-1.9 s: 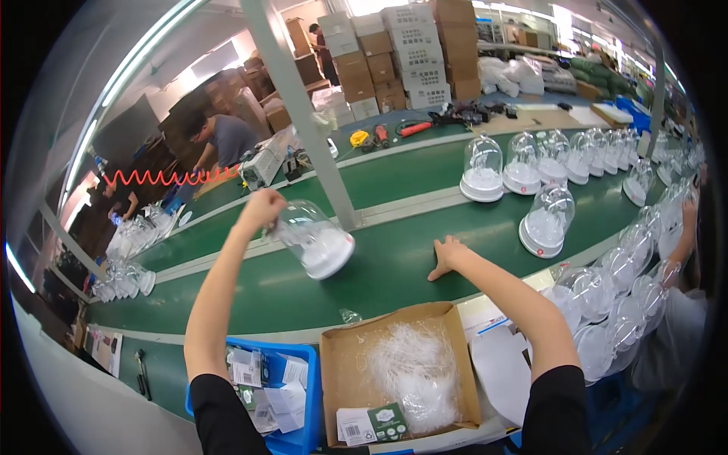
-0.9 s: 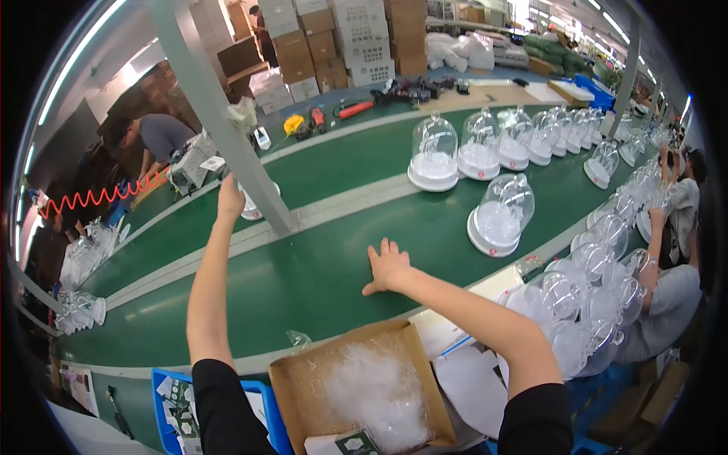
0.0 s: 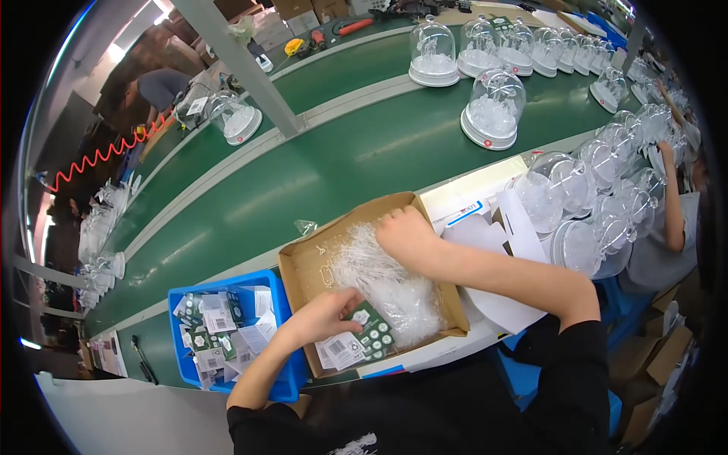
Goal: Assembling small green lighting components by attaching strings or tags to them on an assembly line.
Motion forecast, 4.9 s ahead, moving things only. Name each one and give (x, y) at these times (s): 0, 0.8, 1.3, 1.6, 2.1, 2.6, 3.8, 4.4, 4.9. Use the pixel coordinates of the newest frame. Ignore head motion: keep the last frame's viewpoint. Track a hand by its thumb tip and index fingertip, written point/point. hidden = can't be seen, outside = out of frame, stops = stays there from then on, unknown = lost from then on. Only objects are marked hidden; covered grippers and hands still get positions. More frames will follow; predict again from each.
green and white paper tag: (356, 334) (337, 288) (381, 167) (384, 164) (402, 197) (408, 201) (403, 189) stops
thin clear plastic tag string: hidden hidden (378, 233) (381, 237) (410, 183) (416, 179) (416, 180) (416, 182) (417, 174)
left hand: (361, 332)/(361, 309) (329, 265)/(331, 254) (372, 157)/(370, 147) (380, 176)/(377, 147) (409, 202)/(408, 174) (415, 212)/(417, 194) (398, 183)/(403, 182) (400, 188)/(398, 180) (401, 186)/(397, 179)
right hand: (398, 246)/(393, 239) (390, 246)/(394, 243) (389, 235)/(391, 231) (390, 240)/(385, 234) (417, 189)/(413, 181) (420, 178)/(414, 175) (424, 171)/(421, 167) stops

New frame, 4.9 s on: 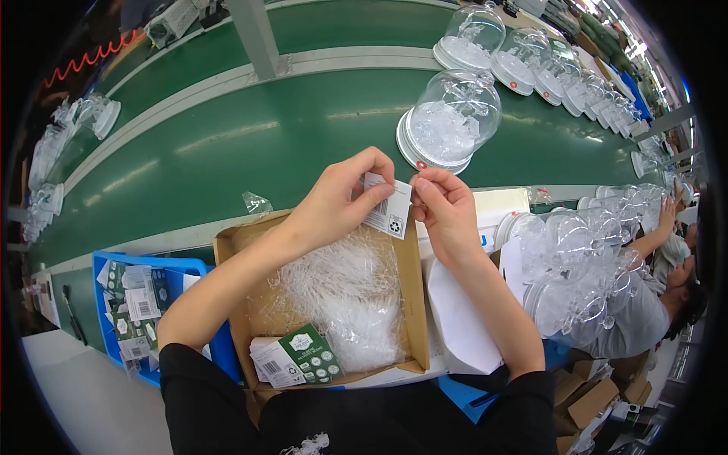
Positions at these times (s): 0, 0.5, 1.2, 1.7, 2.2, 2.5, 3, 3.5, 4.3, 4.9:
clear dome lamp with white base: (448, 123) (448, 123) (448, 123) (448, 123) (448, 123) (448, 123) (448, 123) (448, 123) (448, 123) (325, 123)
green and white paper tag: (389, 207) (389, 210) (387, 206) (402, 213) (387, 200) (403, 183) (395, 204) (382, 204) (379, 169) (376, 138)
thin clear plastic tag string: (413, 181) (410, 185) (409, 188) (412, 189) (400, 191) (403, 195) (408, 192) (406, 194) (406, 183) (368, 79)
left hand: (389, 191)/(387, 181) (391, 191)/(389, 183) (392, 191)/(384, 183) (385, 189)/(382, 186) (382, 170)/(378, 179) (384, 172)/(380, 179) (396, 190)/(394, 177) (396, 194)/(384, 180) (397, 187)/(382, 165) (371, 129)/(341, 82)
right hand: (420, 181)/(417, 178) (418, 185)/(416, 180) (421, 182)/(409, 179) (425, 195)/(420, 179) (415, 202)/(408, 191) (418, 196)/(412, 190) (417, 200)/(412, 190) (413, 201)/(408, 192) (414, 191)/(408, 181) (383, 70)/(376, 70)

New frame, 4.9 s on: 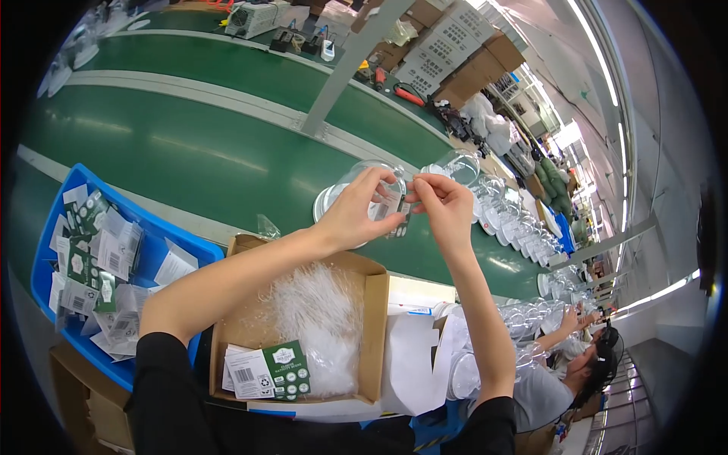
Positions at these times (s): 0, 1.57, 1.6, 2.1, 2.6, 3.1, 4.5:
clear dome lamp with white base: (362, 196) (331, 199) (331, 199) (319, 196) (308, 193) (290, 192) (289, 64)
green and white paper tag: (397, 221) (372, 203) (371, 202) (365, 203) (358, 194) (349, 189) (281, 23)
thin clear plastic tag string: (409, 184) (383, 159) (382, 158) (380, 159) (375, 153) (366, 151) hidden
left hand: (398, 214)/(395, 177) (373, 166)/(373, 148) (373, 167)/(374, 148) (372, 165)/(374, 152) (368, 157)/(367, 151) (355, 151)/(354, 143) (285, 48)/(298, 34)
right hand: (421, 183)/(413, 180) (385, 165)/(388, 161) (384, 165)/(387, 160) (384, 166)/(387, 163) (377, 161)/(381, 158) (373, 160)/(379, 154) (356, 244)/(383, 216)

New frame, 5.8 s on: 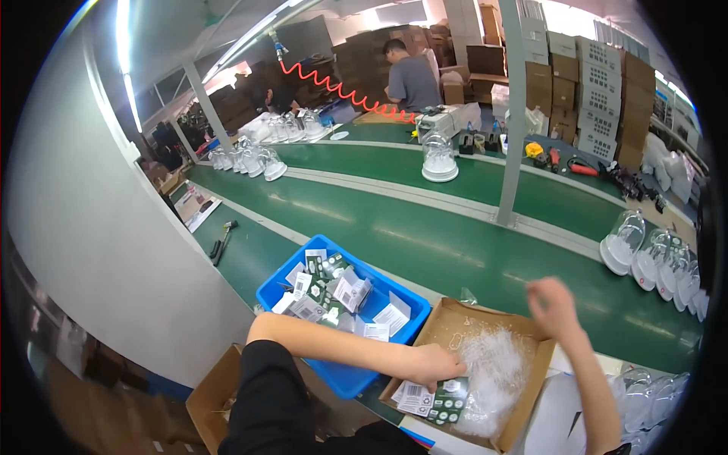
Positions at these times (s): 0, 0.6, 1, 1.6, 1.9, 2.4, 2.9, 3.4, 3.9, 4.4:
green and white paper tag: (433, 398) (435, 395) (438, 393) (450, 377) (465, 367) (532, 314) (545, 319) (543, 306) (532, 300) (532, 319)
thin clear plastic tag string: hidden hidden (515, 323) (512, 334) (513, 335) (543, 323) (571, 304) (550, 311) hidden hidden
left hand: (429, 388)/(454, 372) (439, 381)/(446, 375) (444, 371)/(450, 370) (455, 365)/(459, 360) (467, 350)/(468, 347) (531, 302)/(543, 300) (543, 306)/(545, 301) (533, 307)/(537, 302) (520, 287)/(520, 283) (522, 316)/(527, 305)
right hand: (531, 302)/(531, 291) (511, 343)/(511, 342) (516, 328)/(516, 322) (514, 338)/(515, 332) (516, 336)/(516, 333) (542, 321)/(541, 323) (579, 303)/(576, 296) (546, 318)/(547, 313) (541, 311)/(541, 305) (537, 316)/(537, 307)

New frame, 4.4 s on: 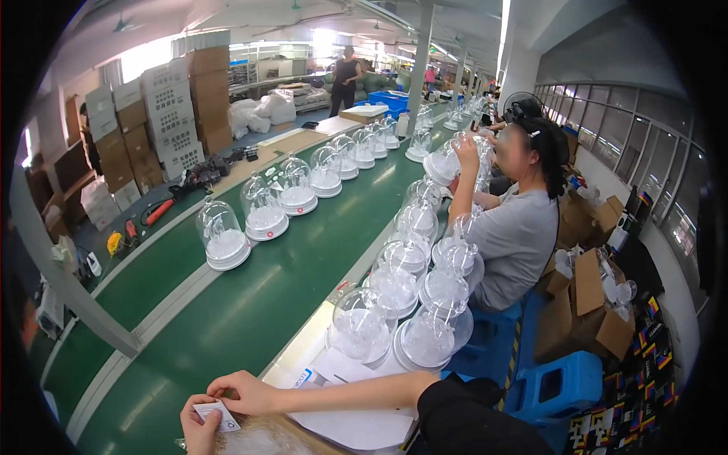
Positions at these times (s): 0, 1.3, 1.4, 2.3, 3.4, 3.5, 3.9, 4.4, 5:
green and white paper tag: (217, 416) (235, 430) (236, 432) (239, 430) (228, 421) stops
thin clear plastic tag string: hidden (216, 388) (217, 388) (221, 390) (225, 402) stops
left hand: (217, 413)/(208, 401) (224, 410)/(228, 417) (225, 410)/(229, 416) (229, 408)/(233, 410) (216, 403)/(211, 398) (221, 405)/(216, 400) stops
right hand: (220, 401)/(212, 396) (221, 384)/(213, 378) (220, 387)/(210, 376) (223, 383)/(218, 386) (229, 400)/(226, 402) (229, 398)/(226, 401) (227, 395)/(225, 398) (229, 399)/(227, 402) (230, 400)/(226, 405)

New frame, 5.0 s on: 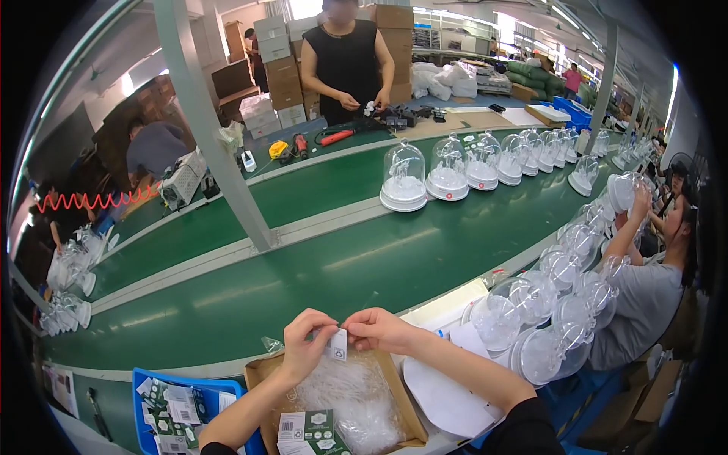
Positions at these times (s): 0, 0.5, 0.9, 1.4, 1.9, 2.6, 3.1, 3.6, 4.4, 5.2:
green and white paper tag: (338, 345) (338, 336) (340, 335) (339, 344) (339, 338) (349, 346) (349, 345) (348, 345) (345, 345) (228, 362)
thin clear plastic tag string: (342, 326) (343, 321) (341, 321) (335, 328) (342, 324) (341, 325) (340, 324) (338, 326) (337, 328) (211, 356)
left hand: (334, 327)/(331, 322) (335, 328)/(331, 321) (339, 330)/(334, 324) (329, 326)/(327, 330) (335, 326)/(337, 323) (339, 329)/(335, 319) (338, 329)/(331, 315) (336, 330)/(329, 317) (337, 332)/(326, 323) (203, 371)/(205, 365)
right hand: (349, 326)/(341, 329) (347, 322)/(341, 325) (346, 323)/(341, 325) (345, 340)/(340, 329) (348, 331)/(343, 324) (348, 330)/(344, 324) (347, 328)/(343, 322) (346, 330)/(342, 325) (344, 331)/(343, 327) (340, 356)/(336, 345)

